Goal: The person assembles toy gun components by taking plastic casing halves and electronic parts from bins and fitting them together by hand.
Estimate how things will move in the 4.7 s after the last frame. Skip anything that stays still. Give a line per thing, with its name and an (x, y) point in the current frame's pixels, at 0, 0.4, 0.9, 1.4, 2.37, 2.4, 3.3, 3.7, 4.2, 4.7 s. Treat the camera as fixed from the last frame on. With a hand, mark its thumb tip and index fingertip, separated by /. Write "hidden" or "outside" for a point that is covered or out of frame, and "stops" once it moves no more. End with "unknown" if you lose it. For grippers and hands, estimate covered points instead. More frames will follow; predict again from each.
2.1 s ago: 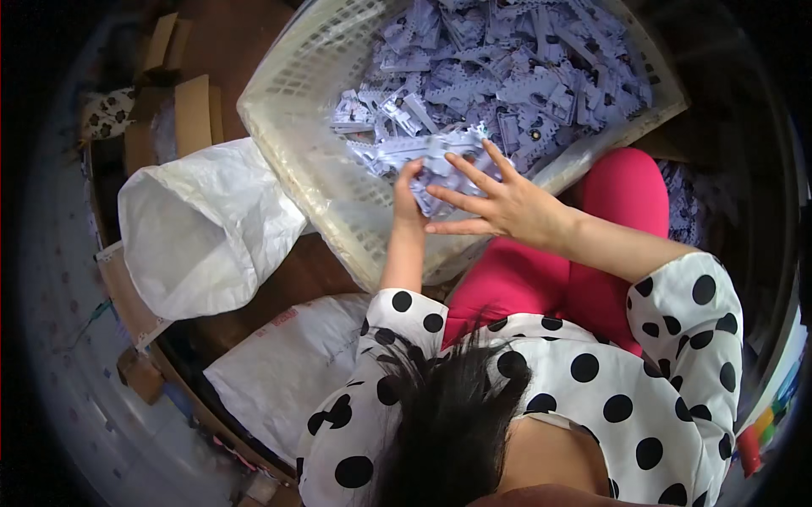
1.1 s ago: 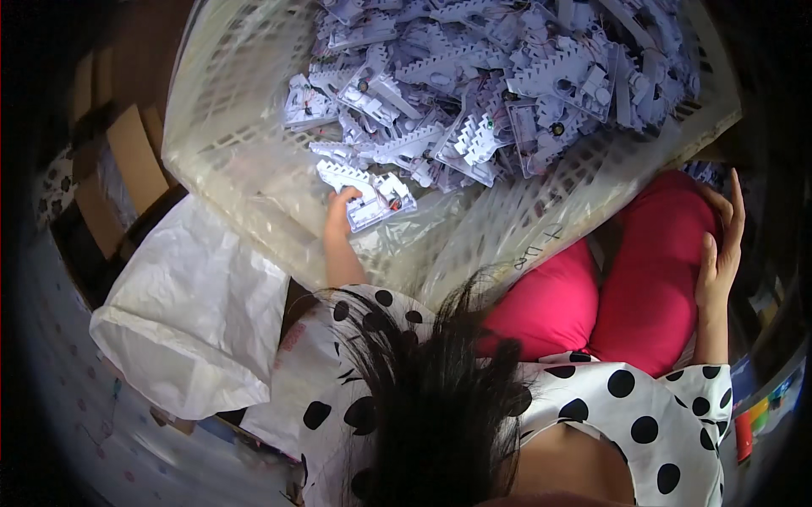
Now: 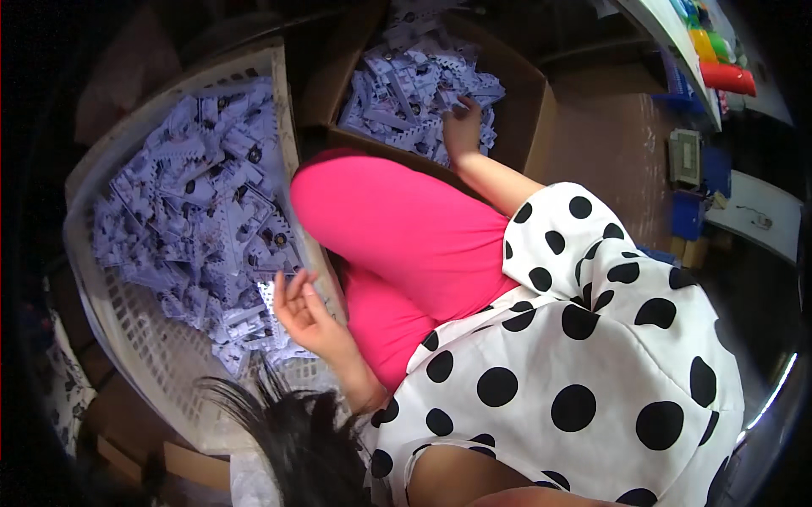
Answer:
lavender toy gun casing half: hidden (449, 144) (466, 135) (502, 139) (351, 316) (353, 312) (354, 359) (296, 367) (302, 341) hidden
lavender toy gun casing half: hidden (408, 148) (408, 148) (414, 143) (425, 134) (426, 131) (367, 340) (298, 352) (303, 329) hidden
left hand: (305, 289)/(279, 278) (337, 321)/(309, 309) (368, 281)/(338, 268) (501, 153)/(432, 124) (327, 316)/(308, 294) (328, 308)/(309, 284) (353, 367)/(311, 328) (287, 377)/(280, 367) (301, 351)/(302, 350) (269, 348)/(246, 353)
right hand: (445, 112)/(461, 99) (455, 147)/(461, 129) (465, 155)/(463, 142) (523, 158)/(509, 148) (437, 142)/(443, 140) (442, 139)/(448, 137) (362, 326)/(346, 311) (315, 401)/(285, 415) (465, 134)/(448, 120) (471, 137)/(472, 128)

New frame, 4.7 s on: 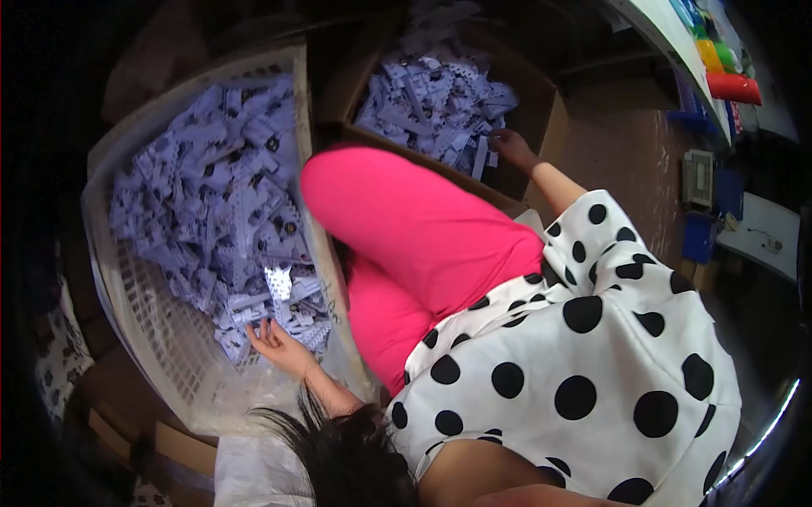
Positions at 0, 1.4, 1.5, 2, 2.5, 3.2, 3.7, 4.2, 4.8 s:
lavender toy gun casing half: hidden (424, 53) (428, 53) (482, 66) (462, 130) (418, 238) (393, 244) (379, 284) (281, 349)
lavender toy gun casing half: hidden (453, 27) (460, 27) (517, 41) (505, 52) (438, 137) (422, 112) (373, 244) (274, 340)
left hand: (271, 326)/(248, 329) (321, 244)/(281, 233) (323, 233)/(284, 222) (330, 228)/(299, 210) (391, 112)/(409, 105) (444, 239)/(378, 222) (414, 251)/(369, 237) (371, 314)/(351, 261) (280, 364)/(277, 349)
right hand: (485, 143)/(487, 135) (452, 27)/(448, 24) (456, 28)/(448, 26) (514, 47)/(503, 45) (530, 72)/(507, 68) (464, 167)/(436, 174) (459, 135)/(444, 142) (406, 258)/(390, 225) (277, 346)/(233, 302)

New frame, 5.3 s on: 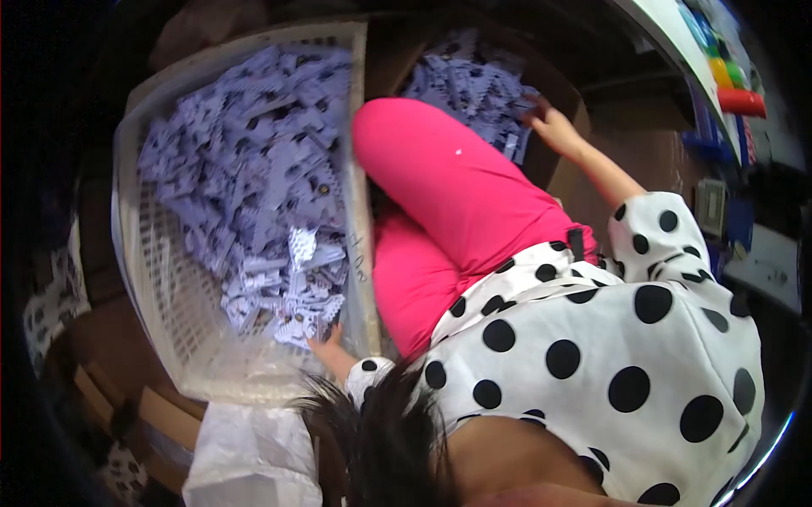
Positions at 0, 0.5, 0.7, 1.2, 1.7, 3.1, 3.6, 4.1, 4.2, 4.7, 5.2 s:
lavender toy gun casing half: (306, 322) (309, 301) hidden hidden hidden hidden hidden hidden hidden hidden hidden
lavender toy gun casing half: (311, 314) (313, 296) hidden hidden hidden hidden hidden hidden hidden hidden hidden
lavender toy gun casing half: hidden (494, 78) (494, 78) (524, 90) (512, 83) (430, 178) (434, 183) (390, 223) (338, 245) (249, 254) hidden
lavender toy gun casing half: hidden (447, 57) (447, 57) (447, 57) (447, 57) (477, 77) (464, 150) (398, 239) (348, 259) (242, 251) hidden
left hand: (325, 328)/(311, 328) (300, 317)/(297, 317) (301, 290)/(288, 294) (384, 127)/(362, 109) (480, 71)/(443, 68) (406, 165)/(374, 153) (380, 173)/(369, 155) (389, 240)/(328, 224) (336, 262)/(288, 256) (243, 257)/(234, 270) (242, 256)/(234, 273)
right hand: (522, 116)/(523, 97) (494, 95)/(499, 100) (484, 122)/(485, 101) (512, 106)/(514, 108) (528, 131)/(517, 134) (487, 81)/(489, 86) (478, 146)/(481, 142) (428, 196)/(411, 172) (421, 150)/(408, 119) (399, 174)/(379, 113) (388, 176)/(376, 118)

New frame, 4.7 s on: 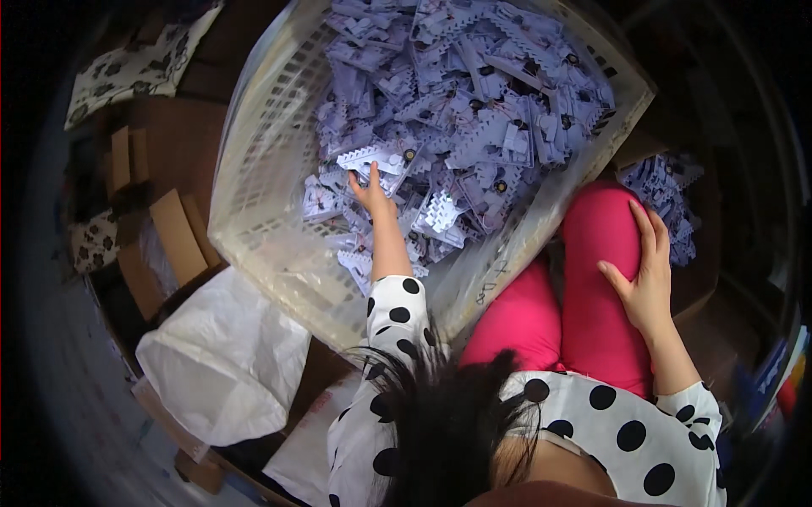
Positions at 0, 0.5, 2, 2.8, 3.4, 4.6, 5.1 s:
lavender toy gun casing half: hidden hidden (694, 246) (606, 283) (602, 280) (359, 145) hidden
lavender toy gun casing half: hidden hidden hidden (656, 208) (686, 299) (363, 135) hidden
left hand: (374, 164)/(353, 166) (369, 158)/(347, 164) (704, 300)/(677, 216) (606, 305)/(592, 269) (601, 289)/(583, 253) (359, 152)/(355, 160) (344, 165)/(338, 169)
right hand: (603, 265)/(638, 205) (599, 262)/(632, 206) (710, 262)/(704, 254) (650, 214)/(651, 216) (692, 333)/(688, 324) (644, 226)/(641, 205) (656, 218)/(656, 219)

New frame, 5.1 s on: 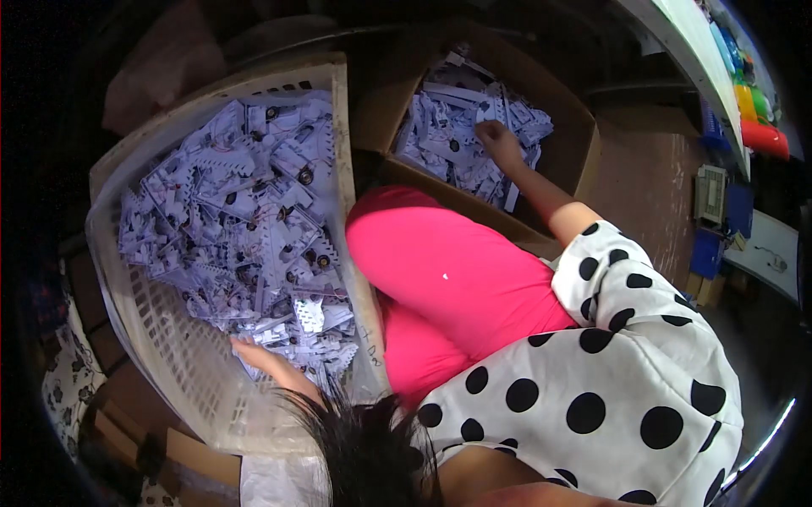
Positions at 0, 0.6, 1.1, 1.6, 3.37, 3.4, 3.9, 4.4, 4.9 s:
lavender toy gun casing half: hidden hidden hidden (505, 105) (450, 258) (450, 258) (476, 262) (454, 362) (437, 281)
lavender toy gun casing half: hidden hidden hidden hidden (513, 103) (516, 100) (607, 225) (463, 331) (465, 330)
left hand: (231, 338)/(234, 337) (341, 374)/(318, 368) (339, 372)/(316, 363) (458, 184)/(389, 144) (460, 297)/(373, 242) (459, 297)/(372, 242) (477, 259)/(381, 222) (416, 394)/(408, 332) (437, 340)/(387, 313)
right hand: (477, 130)/(480, 129) (447, 83)/(451, 79) (463, 75)/(465, 75) (537, 119)/(527, 119) (527, 117)/(528, 113) (532, 115)/(532, 111) (645, 205)/(617, 182) (466, 295)/(438, 283) (557, 298)/(560, 274)

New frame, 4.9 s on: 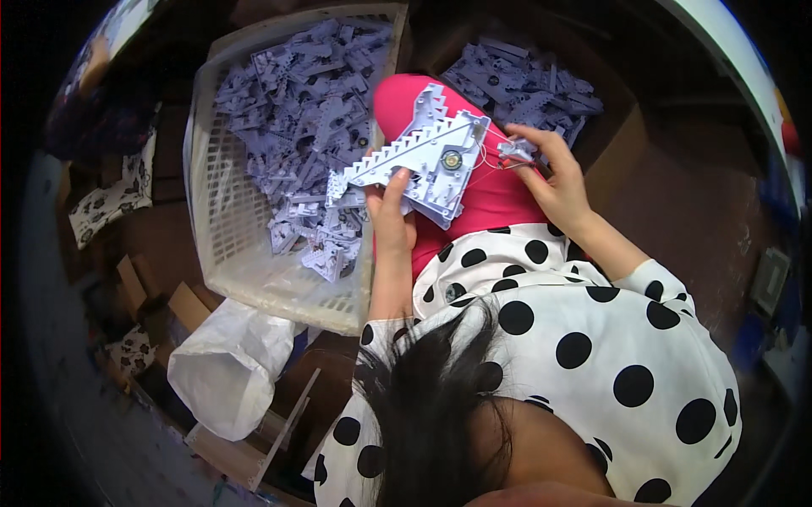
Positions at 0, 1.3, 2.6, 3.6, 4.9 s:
lavender toy gun casing half: (421, 133) (309, 180) hidden hidden hidden
lavender toy gun casing half: (425, 167) (308, 174) hidden hidden hidden
lavender toy gun casing half: hidden hidden hidden (541, 49) (452, 192)
left hand: (403, 173)/(379, 153) (301, 168)/(293, 180) (358, 163)/(326, 153) (412, 109)/(400, 93) (441, 186)/(415, 169)
right hand: (517, 167)/(515, 134) (394, 141)/(373, 91) (518, 50)/(516, 60) (565, 66)/(563, 67) (518, 151)/(513, 126)

